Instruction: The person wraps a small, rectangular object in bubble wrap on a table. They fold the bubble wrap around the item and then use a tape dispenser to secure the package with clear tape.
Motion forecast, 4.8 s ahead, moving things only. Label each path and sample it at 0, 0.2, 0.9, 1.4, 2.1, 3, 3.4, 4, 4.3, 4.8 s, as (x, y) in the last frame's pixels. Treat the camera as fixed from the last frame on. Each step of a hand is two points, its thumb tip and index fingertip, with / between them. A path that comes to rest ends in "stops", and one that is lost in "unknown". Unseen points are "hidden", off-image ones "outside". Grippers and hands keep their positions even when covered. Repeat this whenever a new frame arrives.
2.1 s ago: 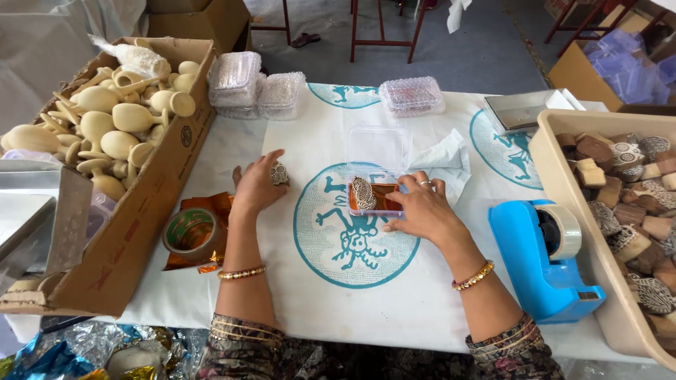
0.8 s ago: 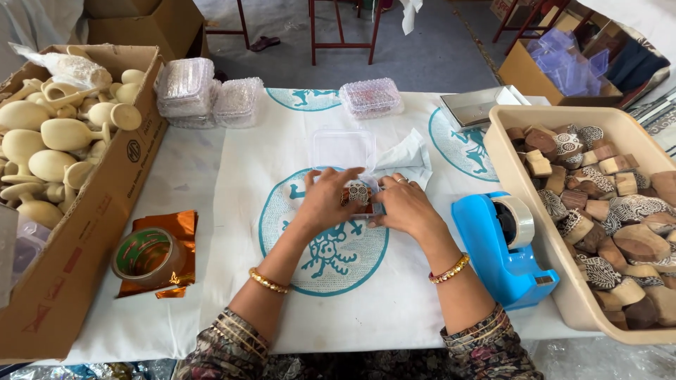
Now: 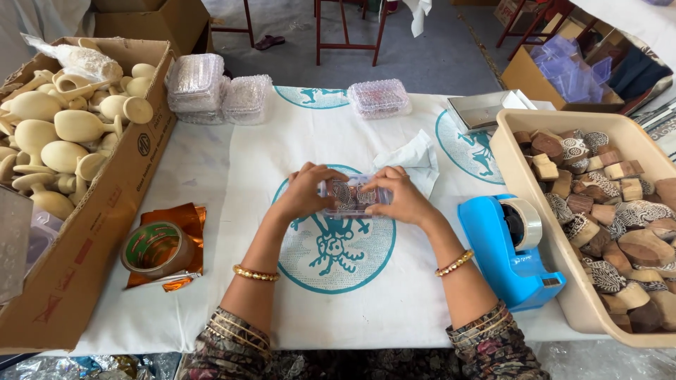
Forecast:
small clear lilac plastic box: (356, 196) (354, 196) (354, 196) (342, 187) (340, 190) (350, 190) stops
carved wooden stamp block: (365, 195) (367, 195) (366, 194) (353, 182) (353, 191) (369, 190) (376, 189) stops
sheet of bubble wrap: hidden hidden hidden hidden hidden hidden hidden hidden (574, 362) (647, 324)
crumpled pale blue cloth: (412, 161) (412, 161) (412, 161) (411, 165) (433, 179) (459, 181) stops
left hand: (336, 209)/(346, 182) (333, 207)/(346, 177) (334, 229)/(343, 174) (325, 222)/(333, 162) (334, 199)/(321, 138) outside/(388, 354) outside outside outside (465, 352)/(489, 259)
right hand: (369, 217)/(364, 193) (368, 229)/(363, 198) (375, 234)/(360, 178) (389, 191)/(393, 163) (409, 177)/(399, 156) (446, 353)/(440, 323) outside (549, 322)/(565, 318) (578, 371)/(586, 353) (605, 328)/(606, 297)

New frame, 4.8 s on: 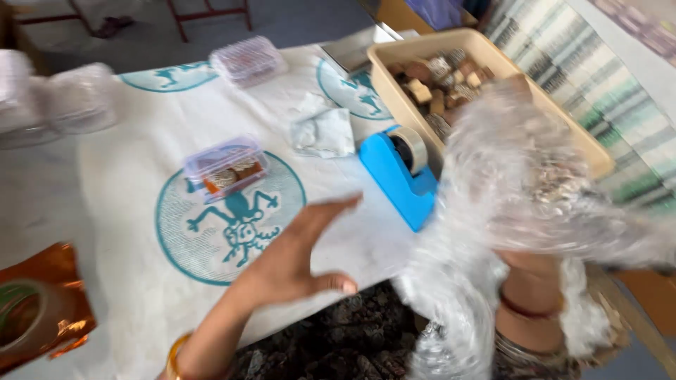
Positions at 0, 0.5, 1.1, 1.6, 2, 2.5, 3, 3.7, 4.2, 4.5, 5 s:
sheet of bubble wrap: (502, 211) (239, 173) (249, 143) (208, 116) (225, 141) (205, 163) (222, 148) (224, 161) (198, 162) (215, 146) (205, 133)
left hand: (355, 294)/(356, 202) (160, 149)/(174, 151) (252, 188)/(269, 158) (159, 170)/(156, 159) (229, 199)/(236, 155) (223, 172)/(215, 158) (190, 150)/(190, 154) (208, 170)/(206, 161) (91, 159)/(70, 149) (233, 172)/(225, 153) (208, 165)/(210, 158)
right hand: (477, 225)/(472, 201) (286, 123)/(287, 119) (276, 134)/(291, 109) (304, 122)/(316, 105) (291, 133)/(290, 131) (248, 187)/(245, 158) (267, 149)/(279, 138) (266, 151)/(264, 146) (279, 145)/(284, 150) (278, 151)/(265, 152) (266, 153)/(269, 151)

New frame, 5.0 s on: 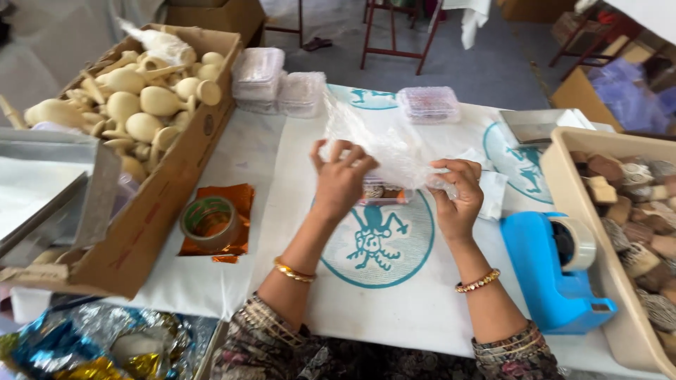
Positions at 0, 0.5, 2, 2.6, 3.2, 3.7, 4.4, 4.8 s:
small clear lilac plastic box: (380, 190) (380, 190) (380, 190) (380, 190) (380, 190) (382, 183) (375, 192) (452, 164)
sheet of bubble wrap: (382, 148) (378, 165) (396, 172) (367, 181) (335, 160) (350, 168) (339, 170) (381, 179)
left hand: (370, 173)/(376, 169) (391, 206)/(406, 160) (375, 172)/(362, 134) (298, 134)/(302, 129) (257, 132)/(262, 130) (306, 140)/(280, 109) (287, 176)/(247, 125) (313, 188)/(298, 128)
right hand: (424, 182)/(428, 181) (422, 191)/(421, 186) (397, 202)/(406, 191) (434, 185)/(431, 176) (424, 179)/(422, 173) (409, 209)/(407, 159) (382, 217)/(387, 158) (453, 183)/(462, 152)

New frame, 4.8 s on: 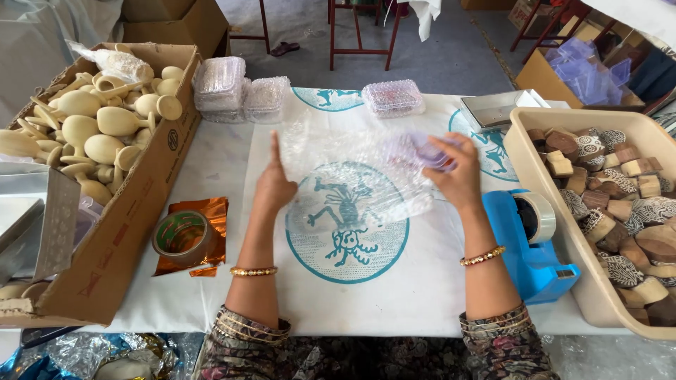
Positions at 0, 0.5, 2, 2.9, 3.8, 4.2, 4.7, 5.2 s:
small clear lilac plastic box: (419, 152) (503, 117) (350, 193) (350, 196) (355, 195) stops
sheet of bubble wrap: (354, 174) (364, 196) (343, 206) (350, 208) (352, 211) (354, 212) (353, 186) (348, 182)
left hand: (288, 189)/(266, 130) (315, 195)/(316, 154) (306, 267)/(338, 243) (340, 256)/(344, 253) (342, 259)/(345, 256) (344, 260)/(348, 257) (347, 188)/(346, 187) (352, 184)/(345, 181)
right hand: (423, 171)/(429, 140) (498, 156)/(524, 120) (362, 228)/(355, 188) (366, 234)/(364, 192) (379, 173)/(370, 188) (376, 180)/(378, 177) (377, 186)/(383, 182) (369, 186)/(368, 163)

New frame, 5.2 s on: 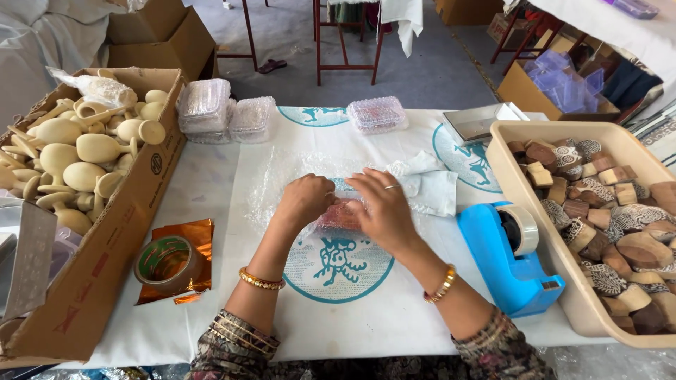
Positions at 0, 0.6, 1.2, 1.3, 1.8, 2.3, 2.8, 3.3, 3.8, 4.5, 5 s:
sheet of bubble wrap: (330, 198) (319, 200) (324, 200) (326, 200) (320, 199) (320, 208) (317, 212) (322, 219) (316, 211) stops
left hand: (334, 200)/(328, 198) (249, 184)/(246, 166) (338, 207)/(351, 193) (340, 206)/(350, 192) (338, 205)/(347, 198) (343, 208)/(338, 156) (317, 214)/(328, 203) (324, 244)/(331, 213) (335, 223)/(336, 222) (344, 235)/(354, 215) (344, 233)/(345, 213)
right hand: (350, 203)/(348, 180) (342, 216)/(341, 197) (374, 200)/(381, 197) (373, 203)/(379, 201) (339, 185)/(332, 155) (346, 192)/(345, 187) (358, 216)/(352, 209) (365, 212)/(360, 213) (345, 209)/(348, 205) (343, 183)/(342, 168) (352, 205)/(346, 205)

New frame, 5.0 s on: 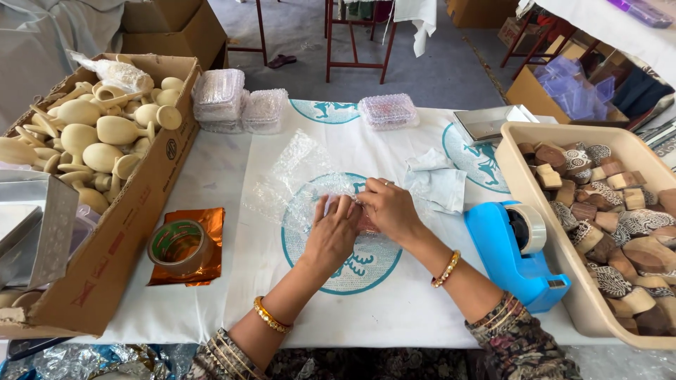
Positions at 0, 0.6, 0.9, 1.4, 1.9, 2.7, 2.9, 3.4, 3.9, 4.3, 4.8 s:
sheet of bubble wrap: (327, 201) (344, 205) (346, 207) (338, 208) (348, 209) stops
left hand: (356, 227)/(358, 208) (359, 227)/(346, 214) (358, 230)/(340, 214) (381, 207)/(391, 189) (372, 214)/(385, 199) (374, 216)/(388, 196) (376, 216)/(391, 196) (374, 217)/(389, 191) (373, 217)/(385, 187) (373, 217)/(384, 187) (373, 214)/(388, 193)
right hand: (366, 199)/(360, 200) (363, 227)/(355, 221) (370, 233)/(359, 222) (369, 238)/(365, 231) (435, 216)/(427, 178) (411, 208)/(407, 193) (420, 205)/(416, 203) (418, 191)/(433, 189) (406, 213)/(407, 204) (411, 204)/(410, 195) (421, 201)/(419, 193)

